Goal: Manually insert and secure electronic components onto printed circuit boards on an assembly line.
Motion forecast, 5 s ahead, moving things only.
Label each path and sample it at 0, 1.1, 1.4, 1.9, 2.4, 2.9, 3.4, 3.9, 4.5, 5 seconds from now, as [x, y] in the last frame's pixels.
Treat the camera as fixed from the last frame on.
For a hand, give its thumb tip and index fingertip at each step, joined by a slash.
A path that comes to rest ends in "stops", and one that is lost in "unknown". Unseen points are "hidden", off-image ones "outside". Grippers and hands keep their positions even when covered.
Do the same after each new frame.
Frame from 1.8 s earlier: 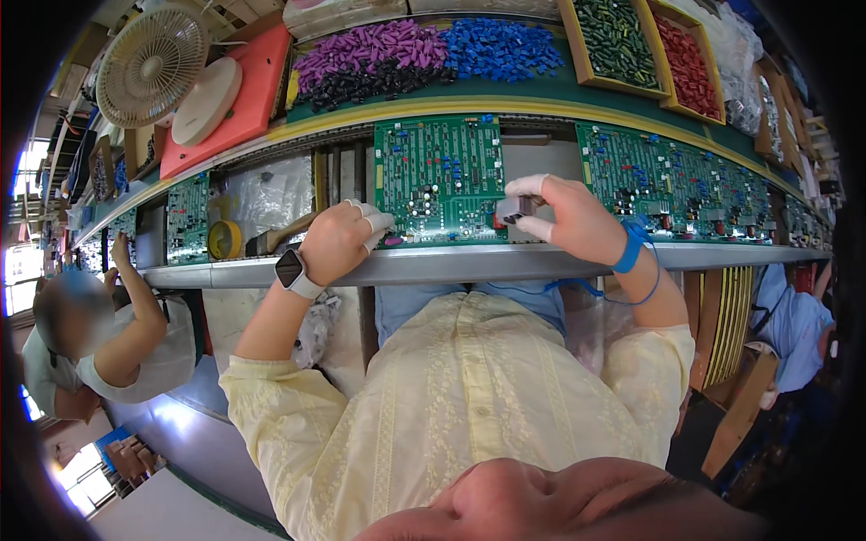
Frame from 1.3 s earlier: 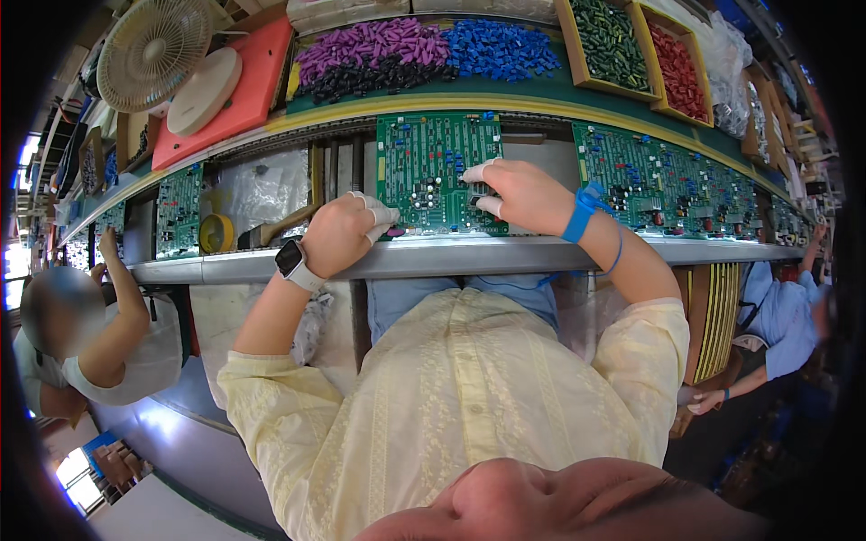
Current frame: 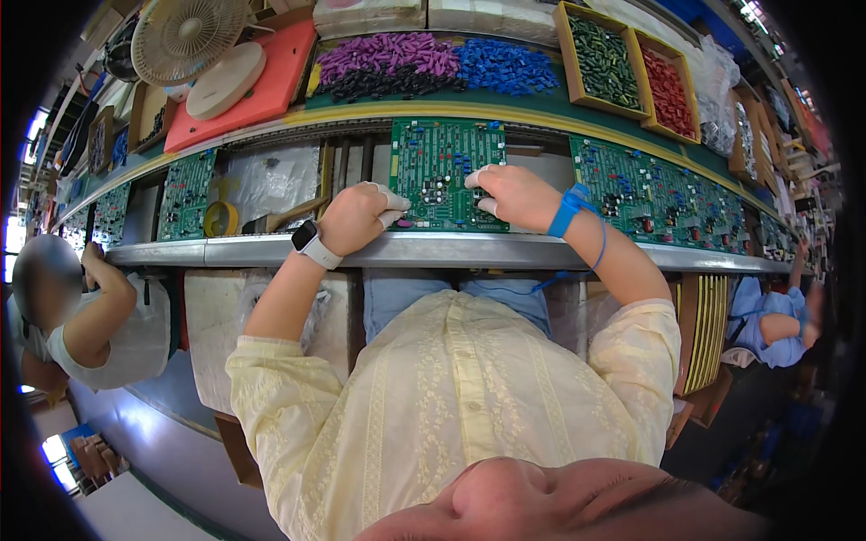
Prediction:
green circuit board: [448, 173] [453, 179] [489, 184] [514, 163] [558, 178] stops
green circuit board: [187, 195] [187, 195] [187, 195] [187, 195] [187, 195] [187, 195] [187, 195] [196, 196] [224, 188] [287, 181]
left hand: [395, 215]/[405, 206] [403, 178]/[390, 158] [444, 182]/[433, 160] [427, 171]/[441, 150] [434, 227]/[434, 201] [463, 175]/[461, 158] [445, 159]/[443, 142] [154, 211]/[152, 214] [167, 200]/[172, 205] [221, 190]/[232, 203]
right hand: [484, 204]/[471, 186] [416, 263]/[404, 246] [422, 253]/[418, 223] [441, 243]/[452, 216] [470, 244]/[476, 215] [488, 236]/[494, 214] [477, 217]/[477, 195] [473, 227]/[469, 208] [471, 228]/[469, 211] [534, 114]/[526, 102]

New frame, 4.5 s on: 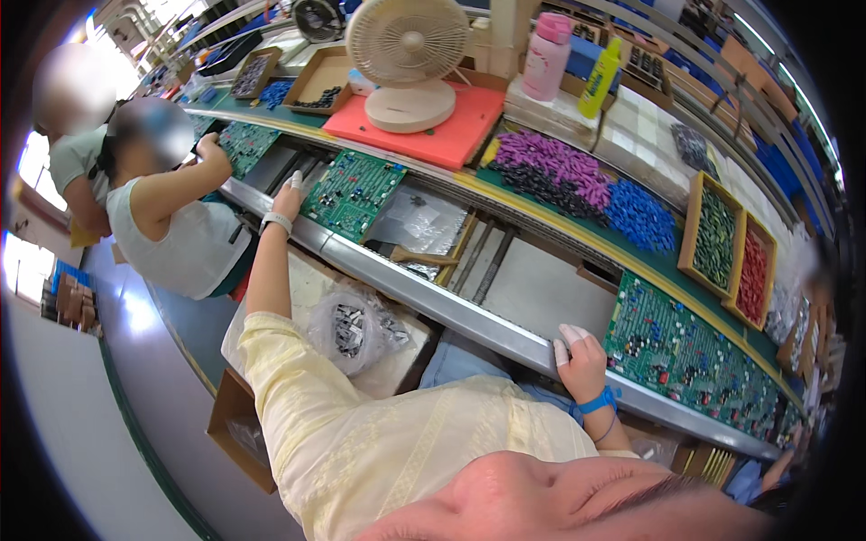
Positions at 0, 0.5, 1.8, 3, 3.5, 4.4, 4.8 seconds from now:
green circuit board: [352, 193] [417, 222] [534, 280] stops
left hand: [298, 172]/[297, 178] [357, 197]/[358, 213] [606, 217]/[608, 210] [534, 242]/[535, 231] stops
right hand: [560, 341]/[566, 327] [642, 264]/[640, 251] [621, 239]/[618, 233] [551, 272]/[544, 265] stops

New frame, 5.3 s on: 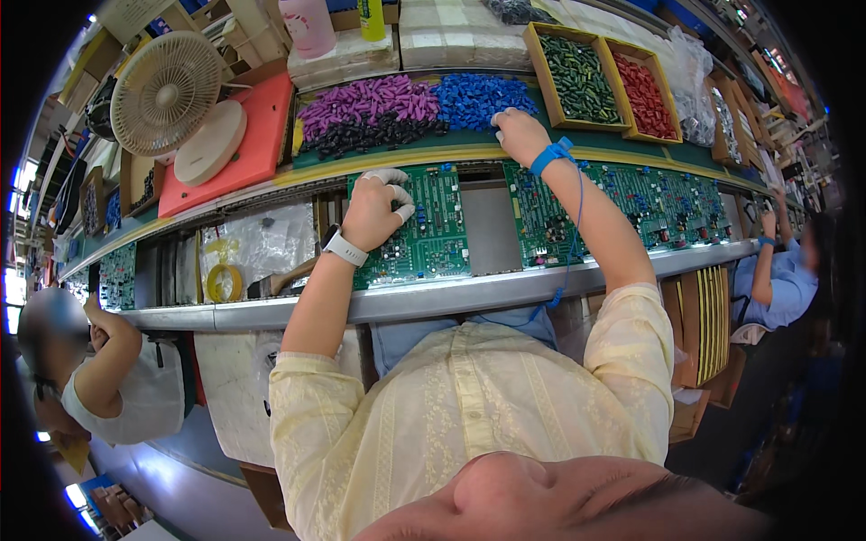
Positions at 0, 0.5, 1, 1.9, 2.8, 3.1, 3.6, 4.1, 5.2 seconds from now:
purple capacitor: hidden hidden hidden hidden [302, 119] [347, 228] [369, 278] hidden [391, 278]
left hand: [408, 208]/[406, 204] [408, 210]/[407, 206] [373, 155]/[371, 144] [325, 105]/[326, 97] [311, 110]/[308, 100] [349, 233]/[350, 217] [365, 282]/[368, 274] [371, 282]/[379, 277] [387, 177]/[383, 160]
right hand: [499, 132]/[494, 125] [496, 128]/[488, 121] [431, 180]/[421, 176] [419, 204]/[414, 202] [619, 96]/[620, 93] [638, 119]/[641, 112] [603, 98]/[604, 87] [482, 261]/[469, 251] [484, 262]/[477, 246]

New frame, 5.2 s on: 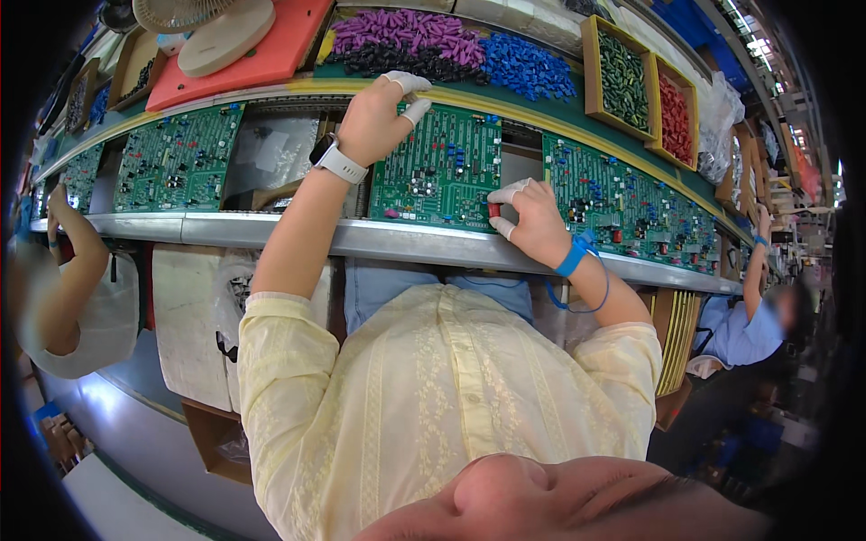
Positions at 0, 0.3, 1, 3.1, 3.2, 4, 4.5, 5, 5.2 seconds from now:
green capacitor: hidden hidden hidden hidden hidden [492, 135] [478, 147] [473, 152] [471, 152]
left hand: [423, 106]/[424, 89] [411, 107]/[410, 89] [409, 102]/[405, 95] unknown
right hand: [496, 221]/[494, 203] [499, 221]/[497, 208] [577, 139]/[580, 125] [624, 110]/[623, 98] [623, 108]/[622, 96] [498, 146]/[494, 124] [477, 146]/[475, 137] [479, 154]/[473, 150] [480, 157]/[474, 147]

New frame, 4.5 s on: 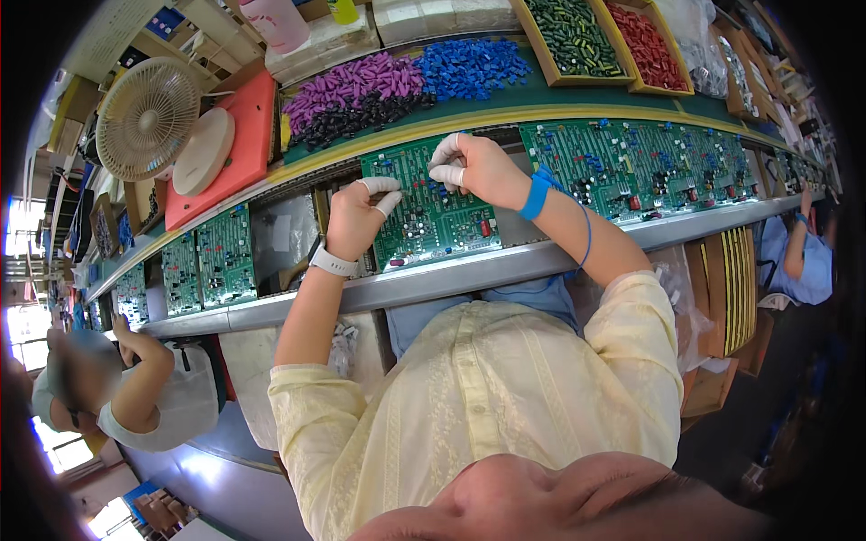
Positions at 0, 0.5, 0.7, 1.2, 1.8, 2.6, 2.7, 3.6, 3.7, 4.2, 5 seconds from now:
small silver and black component: hidden hidden hidden hidden hidden hidden hidden [275, 352] [284, 324] [392, 243] hidden
left hand: [398, 194]/[398, 187] [408, 219]/[407, 216] [409, 221]/[410, 217] [411, 214]/[411, 200] [370, 173]/[366, 162] [287, 353]/[282, 346] [306, 363]/[305, 357] [285, 355]/[280, 340] [292, 331]/[287, 311] [391, 249]/[394, 235] [391, 260]/[397, 246]
right hand: [434, 175]/[432, 165] [439, 181]/[435, 178] [442, 183]/[437, 174] [443, 190]/[437, 181] [439, 201]/[441, 194] [452, 206]/[442, 186] [463, 218]/[451, 199] [648, 308]/[657, 302] [646, 307]/[656, 303] [639, 298]/[648, 293] [662, 299]/[672, 300]

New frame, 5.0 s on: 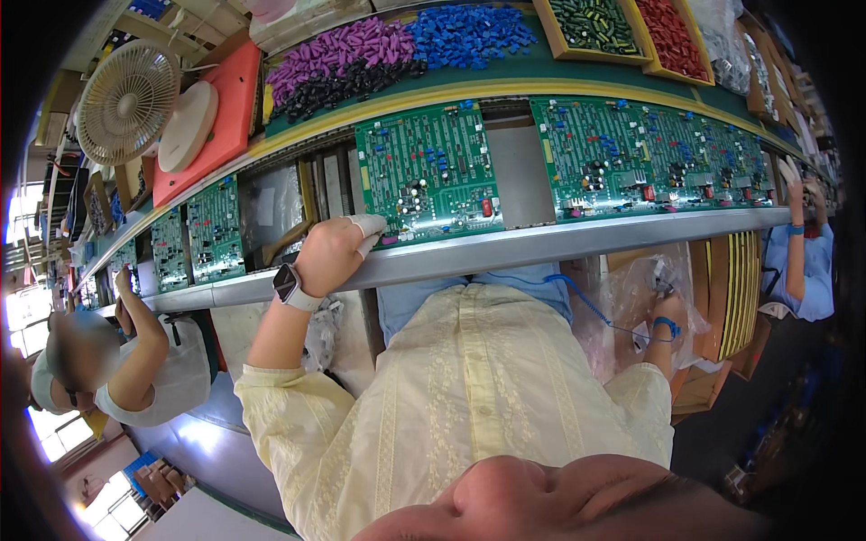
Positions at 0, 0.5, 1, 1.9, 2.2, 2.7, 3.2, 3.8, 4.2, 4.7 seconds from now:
green circuit board: [428, 172] [428, 172] [428, 172] [458, 168] [464, 167] [600, 161] stops
green circuit board: [215, 230] [215, 230] [215, 230] [215, 230] [215, 230] [226, 223] [268, 207] [384, 185] stops
gray block component: hidden hidden [658, 267] [510, 182] [520, 182] hidden hidden hidden hidden hidden
left hand: [374, 240]/[381, 225] [372, 240]/[381, 225] [393, 234]/[400, 220] [394, 235]/[401, 206] [336, 233]/[330, 206] [189, 246]/[182, 248] [222, 237]/[214, 232] [374, 139]/[372, 116] [451, 70]/[453, 66] [421, 87]/[423, 76]
right hand: [662, 293]/[672, 294] [662, 294]/[669, 295] [655, 284]/[654, 249] [512, 196]/[501, 170] [523, 196]/[510, 170] [396, 265]/[395, 244] [423, 258]/[430, 237] [524, 178]/[520, 167] [480, 75]/[474, 64] [486, 64]/[492, 61]

